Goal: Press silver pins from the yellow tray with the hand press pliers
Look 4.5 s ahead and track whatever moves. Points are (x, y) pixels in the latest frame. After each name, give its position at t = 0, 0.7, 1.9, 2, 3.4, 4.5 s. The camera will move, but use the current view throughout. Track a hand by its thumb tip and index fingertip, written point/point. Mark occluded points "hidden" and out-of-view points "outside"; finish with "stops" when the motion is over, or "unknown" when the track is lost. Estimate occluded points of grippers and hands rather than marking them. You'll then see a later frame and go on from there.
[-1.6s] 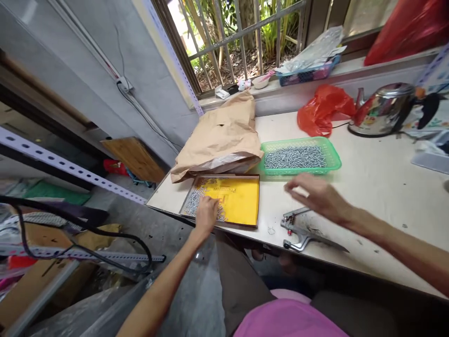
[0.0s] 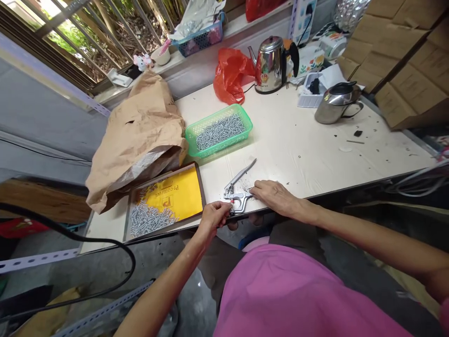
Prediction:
silver hand press pliers: (240, 192) (241, 193) (240, 193) (241, 193) (234, 193) (231, 205)
left hand: (234, 204)/(229, 212) (237, 203)/(230, 212) (236, 205)/(230, 212) (234, 205)/(230, 212) (264, 204)/(262, 191) (274, 218)/(270, 205)
right hand: (258, 198)/(257, 198) (258, 199)/(257, 198) (255, 197)/(250, 178) (255, 196)/(252, 180) (249, 172)/(249, 171) (210, 187)/(212, 187)

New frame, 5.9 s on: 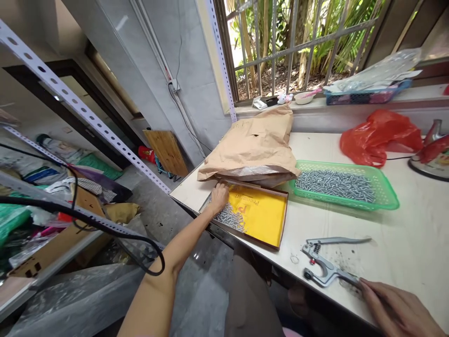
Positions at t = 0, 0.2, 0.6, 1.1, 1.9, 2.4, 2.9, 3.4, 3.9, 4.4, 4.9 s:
silver hand press pliers: hidden (329, 266) (330, 264) (335, 264) (332, 253) (333, 253) (335, 251) (334, 253) (331, 252) (335, 257) (334, 260)
small silver pin: hidden hidden hidden hidden (310, 258) (317, 254) (318, 259) (319, 261) stops
left hand: (227, 192)/(228, 194) (229, 191)/(230, 192) (300, 276)/(302, 276) outside (314, 261)/(308, 255) (323, 255)/(313, 258) (325, 261)/(311, 263) (329, 268)/(311, 267) (328, 265)/(310, 267) (324, 265)/(310, 266) (322, 269)/(313, 274)

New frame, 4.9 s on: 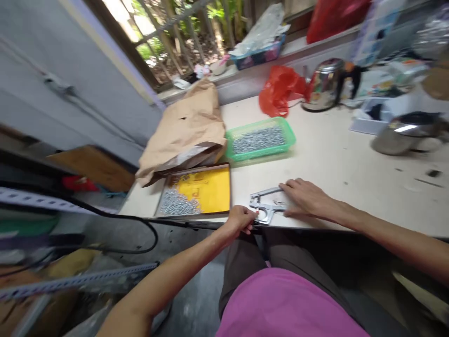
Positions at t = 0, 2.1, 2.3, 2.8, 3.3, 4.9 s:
left hand: (261, 215)/(257, 222) (288, 209)/(276, 195) (287, 209)/(278, 196) (251, 204)/(250, 211) (255, 211)/(253, 217) (178, 189)/(175, 192)
right hand: (286, 211)/(281, 192) (291, 211)/(281, 201) (293, 213)/(283, 205) (284, 204)/(276, 200) (281, 202)/(276, 203) unknown

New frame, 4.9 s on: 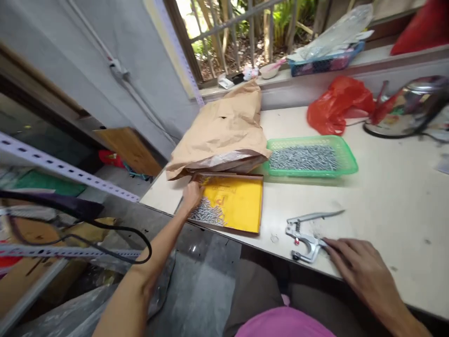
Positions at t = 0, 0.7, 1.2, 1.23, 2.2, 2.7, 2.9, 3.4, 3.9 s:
silver hand press pliers: hidden (313, 225) (314, 226) (314, 226) (309, 225) (309, 226) (311, 227) (315, 227) (326, 228)
small silver pin: hidden (296, 227) (303, 237) (303, 236) (302, 238) (300, 238) (301, 238) (299, 238) hidden
left hand: (203, 186)/(199, 187) (297, 227)/(288, 227) (309, 238)/(296, 241) (308, 238)/(296, 241) (310, 244)/(295, 246) (310, 244)/(297, 244) (309, 243)/(297, 245) (306, 242)/(296, 245) (325, 239)/(334, 218)

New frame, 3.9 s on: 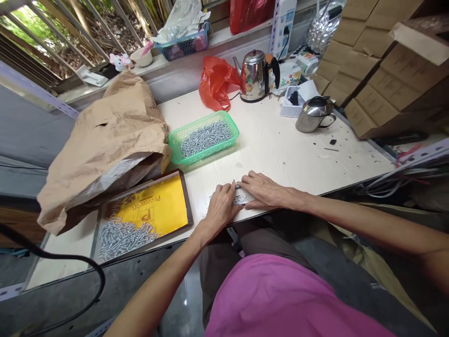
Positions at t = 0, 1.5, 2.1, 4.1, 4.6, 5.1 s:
silver hand press pliers: (238, 196) (223, 205) (226, 211) hidden (225, 195) (226, 192)
small silver pin: hidden hidden hidden hidden (212, 210) (219, 204)
left hand: (240, 204)/(239, 185) (262, 216)/(254, 198) (249, 209)/(254, 198) (118, 223)/(115, 221) (210, 211)/(211, 214) (222, 205)/(219, 213)
right hand: (246, 206)/(240, 188) (226, 183)/(226, 184) (191, 204)/(192, 209) unknown

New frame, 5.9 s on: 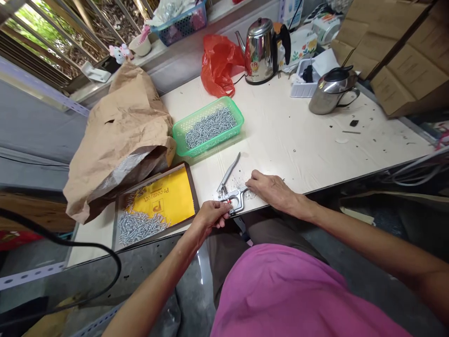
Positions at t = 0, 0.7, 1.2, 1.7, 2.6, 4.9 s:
silver hand press pliers: (234, 190) (233, 191) (232, 190) (237, 189) (240, 183) (201, 204)
left hand: (235, 204)/(228, 214) (236, 204)/(229, 214) (236, 203)/(229, 213) (237, 197)/(232, 187) (244, 189)/(241, 180) (141, 200)/(141, 200)
right hand: (253, 184)/(252, 188) (253, 192)/(231, 164) (249, 191)/(238, 168) (248, 189)/(246, 175) (250, 186)/(247, 176) (203, 193)/(185, 187)

